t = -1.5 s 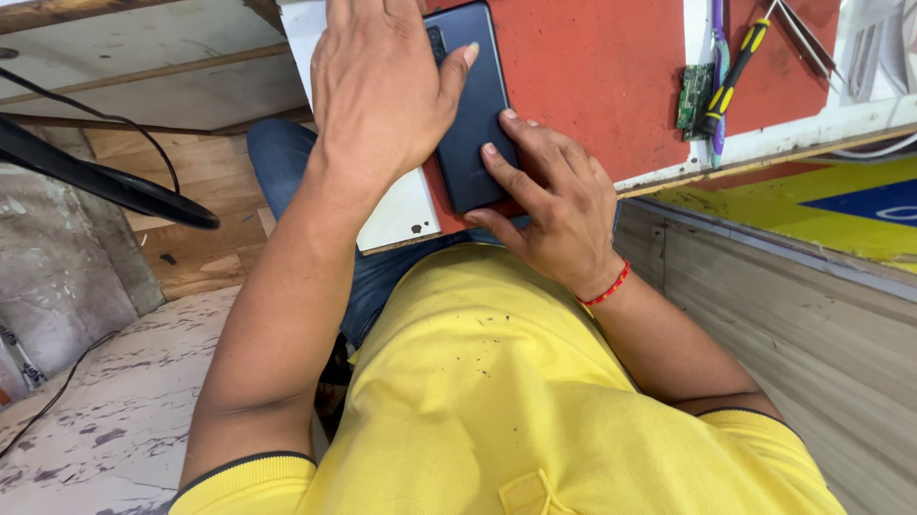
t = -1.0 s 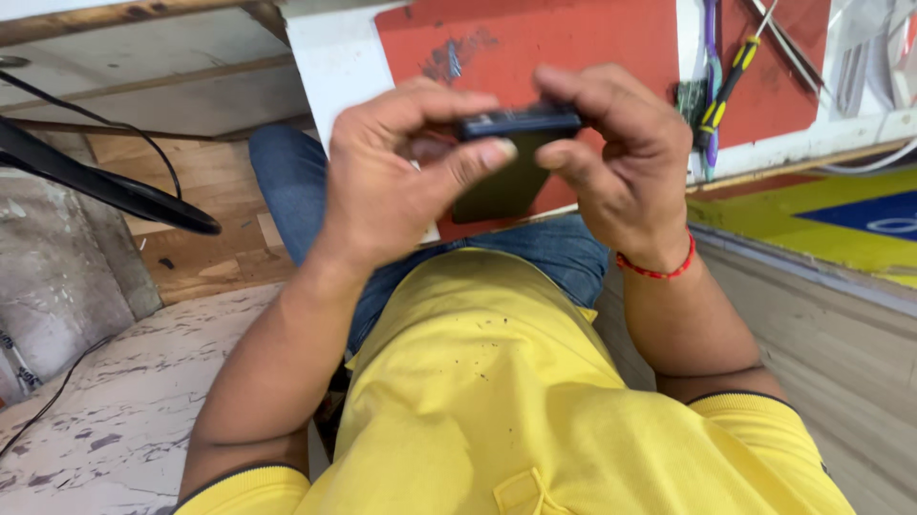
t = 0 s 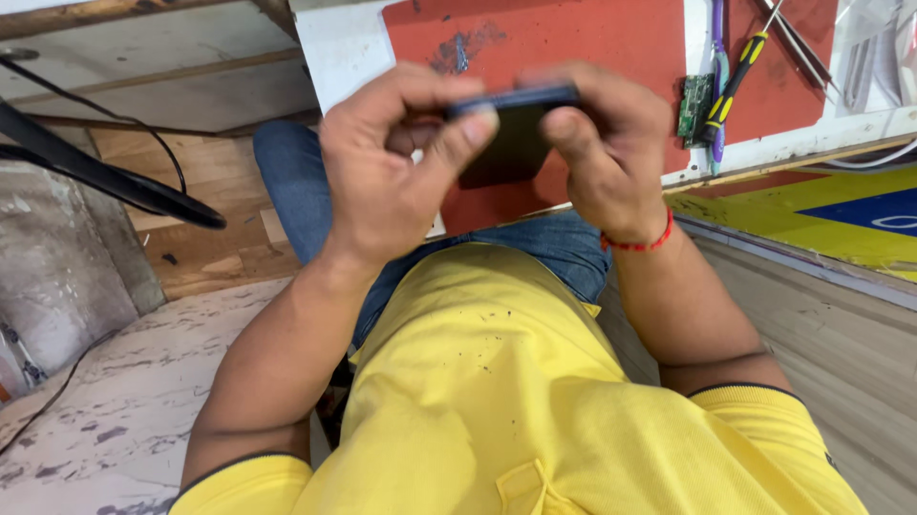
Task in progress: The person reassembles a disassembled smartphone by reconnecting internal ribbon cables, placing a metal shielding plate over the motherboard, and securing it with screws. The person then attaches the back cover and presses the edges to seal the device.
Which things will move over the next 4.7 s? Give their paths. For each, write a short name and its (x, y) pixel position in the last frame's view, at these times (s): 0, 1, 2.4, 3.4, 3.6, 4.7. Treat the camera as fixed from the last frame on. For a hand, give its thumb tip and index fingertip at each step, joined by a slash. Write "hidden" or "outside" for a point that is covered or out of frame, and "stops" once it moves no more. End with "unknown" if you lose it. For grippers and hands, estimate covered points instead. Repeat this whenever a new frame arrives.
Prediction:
dark blue smartphone: (510, 132) (523, 107) (519, 139) (562, 139) (568, 151) (557, 142)
left hand: (468, 112)/(461, 96) (471, 101)/(466, 83) (531, 148)/(524, 118) (528, 156)/(517, 121) (572, 167)/(565, 127) (524, 175)/(534, 127)
right hand: (535, 147)/(527, 110) (573, 107)/(581, 76) (530, 140)/(540, 111) (594, 150)/(605, 123) (598, 170)/(604, 139) (568, 163)/(597, 115)

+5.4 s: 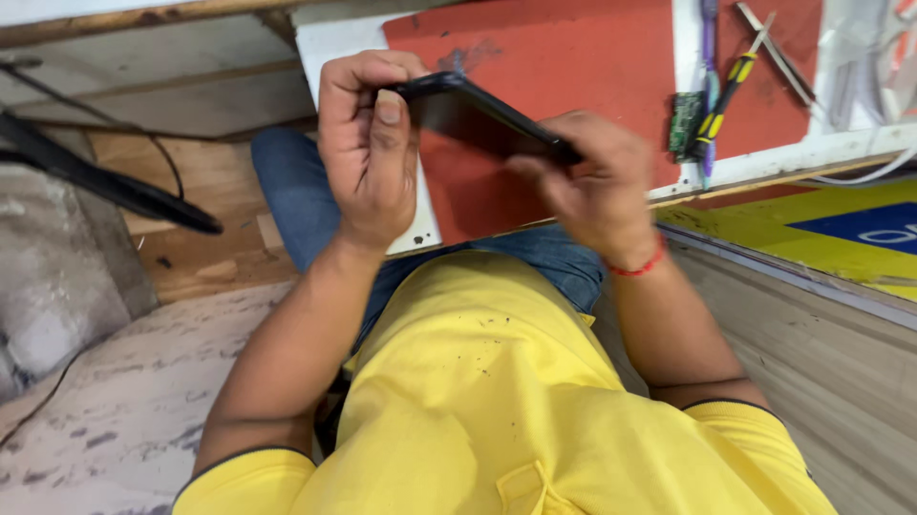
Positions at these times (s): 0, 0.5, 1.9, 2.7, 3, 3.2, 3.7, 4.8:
dark blue smartphone: (480, 117) (509, 132) (480, 144) (486, 132) (481, 134) (486, 138) (452, 207) (485, 107)
left hand: (407, 103)/(408, 82) (500, 142)/(492, 118) (487, 164)/(471, 119) (478, 150)/(476, 117) (482, 150)/(480, 124) (490, 151)/(479, 126) (464, 197)/(423, 134) (493, 117)/(485, 96)
right hand: (507, 156)/(526, 122) (523, 138)/(536, 108) (516, 152)/(517, 123) (507, 144)/(507, 109) (499, 145)/(497, 115) (502, 144)/(504, 120) (486, 242)/(488, 189) (505, 117)/(518, 95)

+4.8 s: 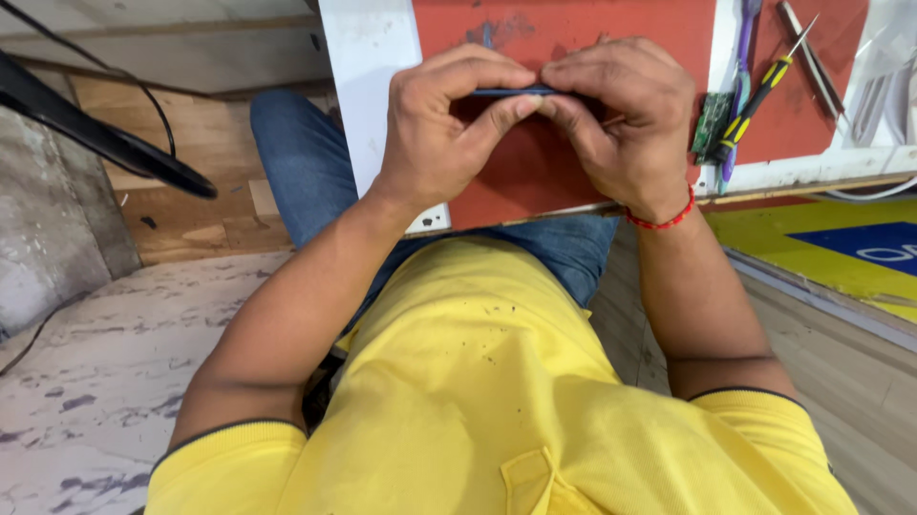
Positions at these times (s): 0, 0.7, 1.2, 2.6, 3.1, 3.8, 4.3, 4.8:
dark blue smartphone: (524, 93) (530, 92) (542, 103) (508, 111) (528, 161) (520, 179) (539, 183) (569, 179)
left hand: (533, 105)/(527, 82) (512, 109)/(509, 84) (538, 109)/(537, 87) (511, 116)/(454, 16) (547, 147)/(524, 51) (545, 143)/(511, 71) (545, 177)/(511, 101) (527, 273)/(614, 131)
right hand: (542, 106)/(560, 84) (543, 109)/(555, 84) (563, 105)/(570, 81) (510, 211)/(556, 167) (559, 167)/(570, 168) (524, 221)/(526, 220) (566, 225)/(575, 219) (604, 153)/(635, 173)

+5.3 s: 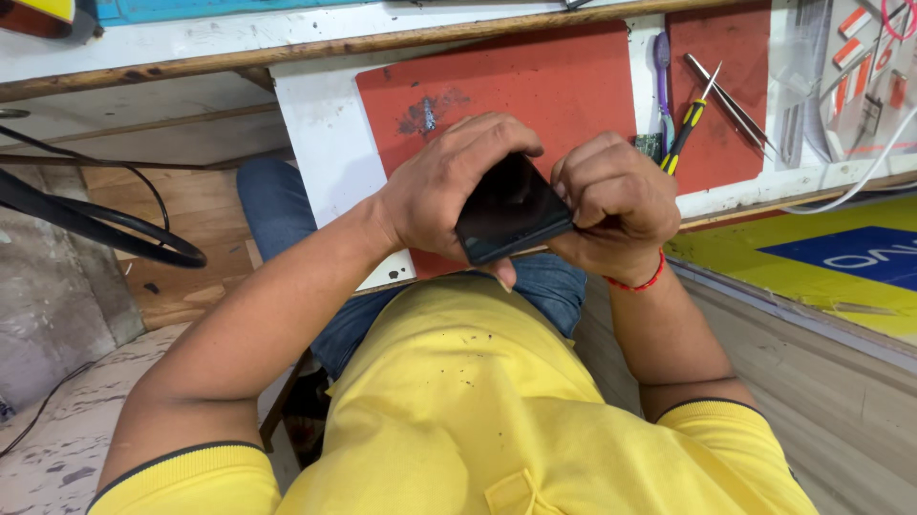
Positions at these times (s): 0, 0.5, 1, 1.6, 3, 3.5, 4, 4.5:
dark blue smartphone: (512, 207) (533, 164) (537, 158) (538, 128) (500, 133) (510, 133) (476, 174) (494, 210)
left hand: (518, 293)/(535, 154) (567, 232)/(534, 122) (525, 193)/(555, 112) (541, 119)/(516, 118) (527, 80)/(484, 143) (533, 78)/(491, 125) (460, 159)/(495, 171) (483, 276)/(444, 131)
right hand: (519, 216)/(581, 211) (565, 157)/(594, 150) (566, 138)/(622, 121) (571, 110)/(617, 109) (495, 169)/(506, 146) (469, 208)/(459, 197) (460, 278)/(462, 233) (471, 265)/(516, 150)

